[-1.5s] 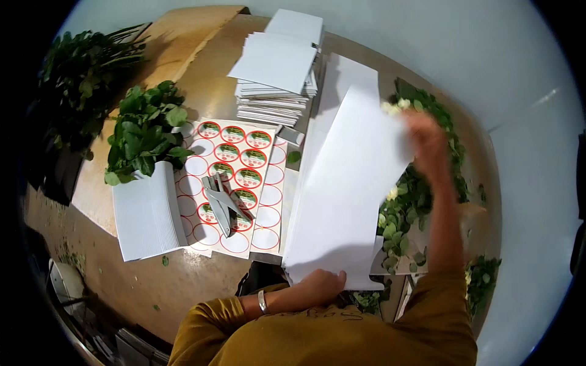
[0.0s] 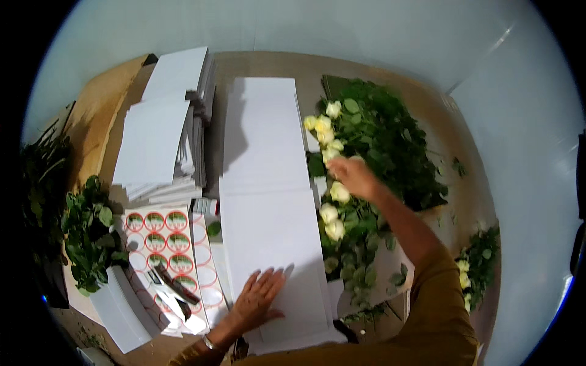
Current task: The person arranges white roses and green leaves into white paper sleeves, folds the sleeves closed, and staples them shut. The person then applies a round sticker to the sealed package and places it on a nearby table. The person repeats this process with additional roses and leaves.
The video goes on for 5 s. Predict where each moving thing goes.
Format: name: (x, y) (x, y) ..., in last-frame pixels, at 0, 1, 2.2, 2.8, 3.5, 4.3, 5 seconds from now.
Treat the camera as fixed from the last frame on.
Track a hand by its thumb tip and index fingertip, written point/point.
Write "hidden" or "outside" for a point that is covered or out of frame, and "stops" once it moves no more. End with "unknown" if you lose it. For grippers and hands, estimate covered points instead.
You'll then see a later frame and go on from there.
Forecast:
pale yellow rose: (340, 192) (310, 275) (269, 341) stops
pale yellow rose: hidden (322, 217) (414, 186) (270, 329) stops
pale yellow rose: (335, 230) (335, 230) (335, 230) (335, 230) (271, 305) stops
pale yellow rose: (329, 213) (329, 213) (329, 213) (329, 213) (329, 213) (312, 246) (265, 307)
left hand: (283, 314)/(282, 278) (278, 307)/(284, 288) (278, 335)/(271, 331) (280, 333)/(282, 322) (280, 326)/(261, 282) (277, 317)/(268, 290) (275, 319)/(271, 292)
right hand: (333, 170)/(329, 163) (340, 273)/(326, 261) (407, 217)/(417, 183) (350, 225)/(346, 213) (288, 307)/(278, 296) (345, 247)/(323, 231) (378, 169)/(370, 148)

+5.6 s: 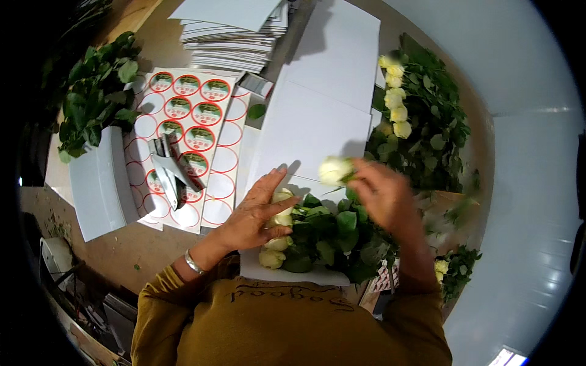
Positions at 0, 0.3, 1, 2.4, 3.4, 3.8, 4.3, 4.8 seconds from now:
white corrugated paper sleeve: (311, 165) (311, 165) (312, 165) (305, 220) (303, 209) stops
pale yellow rose: (334, 170) (288, 186) (285, 186) hidden hidden hidden hidden hidden
pale yellow rose: (402, 130) (402, 130) (402, 130) (399, 136) (272, 274) stops
pale yellow rose: (398, 113) (398, 113) (398, 113) (398, 113) (398, 113) (398, 113) (525, 174) (482, 144)
left hand: (288, 232)/(299, 201) (287, 232)/(299, 203) (284, 234)/(294, 186) (281, 259)/(292, 210) (287, 258)/(293, 209) (286, 266)/(298, 209) (285, 264)/(297, 208) (287, 258)/(299, 204)
right hand: (354, 186)/(355, 160) (306, 192)/(301, 174) (363, 154)/(359, 146) (407, 145)/(410, 126) (291, 273)/(281, 256) (406, 141)/(406, 122) (507, 169)/(517, 155) (491, 150)/(494, 125)

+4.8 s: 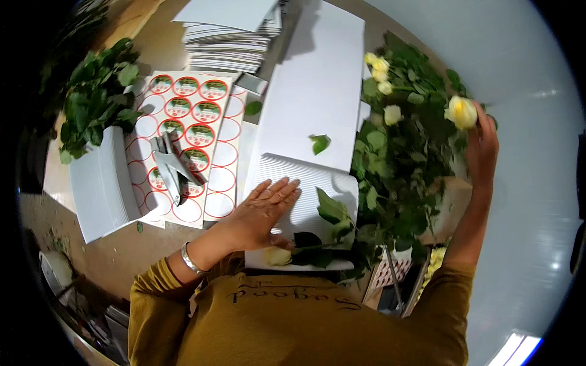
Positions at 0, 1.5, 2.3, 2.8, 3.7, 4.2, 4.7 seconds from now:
pale yellow rose: (461, 112) hidden hidden hidden (283, 231) stops
pale yellow rose: (385, 88) (459, 116) hidden hidden hidden hidden hidden
pale yellow rose: (380, 66) (380, 66) (380, 66) (399, 92) (285, 202) (283, 204) (287, 188)
pale yellow rose: (392, 114) (392, 114) (392, 114) (392, 114) (389, 110) (409, 149) (315, 160)
left hand: (290, 243)/(298, 188) (285, 241)/(294, 229) (289, 237)/(299, 214) (286, 228)/(295, 214) (289, 221)/(299, 185) (286, 222)/(295, 192) (294, 217)/(299, 190)
right hand: (473, 123)/(473, 99) (452, 122)/(457, 103) (383, 100)/(379, 96) (404, 99)/(408, 83) (387, 129)/(387, 121) (415, 154)/(420, 131) (351, 172)/(341, 145)

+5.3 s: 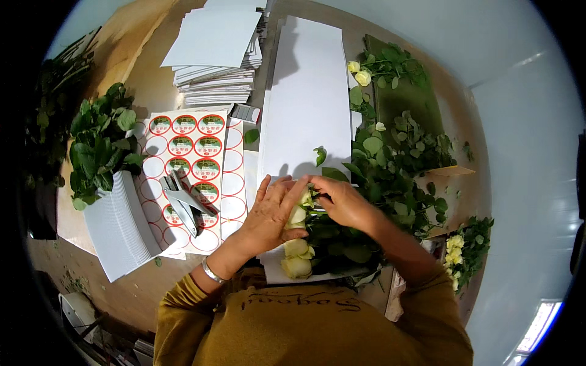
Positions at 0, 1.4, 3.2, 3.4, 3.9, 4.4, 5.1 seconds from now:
white corrugated paper sleeve: (307, 201) (307, 201) (308, 271) (327, 188) (309, 212) (303, 228) (309, 227)
left hand: (304, 234)/(306, 189) (277, 149)/(295, 177) (293, 228)/(296, 169) (290, 212)/(298, 175) (293, 180)/(297, 161) (265, 188)/(264, 172) (253, 187)/(243, 174)
right hand: (322, 196)/(309, 177) (330, 184)/(329, 184) (347, 283)/(334, 273) (324, 277)/(309, 260) (297, 200)/(295, 164) (296, 195)/(300, 177) (298, 164)/(308, 176)

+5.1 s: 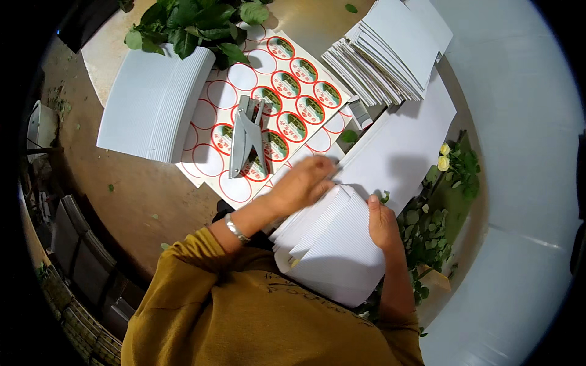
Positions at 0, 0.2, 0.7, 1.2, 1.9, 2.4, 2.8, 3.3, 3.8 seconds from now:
white corrugated paper sleeve: (334, 245) (334, 242) (333, 243) (336, 242) (338, 246) (337, 243) (360, 285) (334, 245) (333, 245)
gray plier stapler: (247, 137) (249, 135) (226, 193) (312, 160) (328, 166) (327, 166) (439, 241) (420, 243) (399, 249)
left hand: (327, 181)/(329, 163) (268, 125)/(248, 95) (220, 191)/(252, 192) (284, 156)/(309, 136) (305, 167)/(318, 142) (299, 157)/(324, 137) (411, 291)/(414, 254) (372, 259)/(363, 223) (370, 259)/(361, 231)
right hand: (375, 194)/(364, 206) (374, 194)/(366, 204) (374, 193)/(365, 209) (373, 193)/(362, 206) (374, 196)/(361, 207) (385, 200)/(374, 196) (425, 271)/(389, 228) (415, 261)/(423, 244) (400, 259)/(406, 246)

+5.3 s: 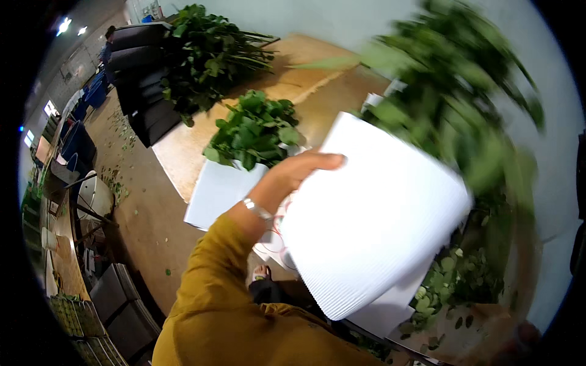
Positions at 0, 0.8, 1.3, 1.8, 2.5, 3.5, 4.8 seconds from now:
white corrugated paper sleeve: (375, 210) (241, 183) (236, 183) (235, 177) (235, 183) (233, 183) (228, 179)
gray plier stapler: hidden (317, 213) (291, 214) (291, 214) (291, 214) (291, 214) (249, 259)
left hand: (347, 159)/(361, 159) (216, 158)/(231, 169) (203, 176)/(214, 182) (202, 169)/(214, 178) (203, 175)/(213, 180) (197, 175)/(199, 159) (209, 218)/(225, 194)

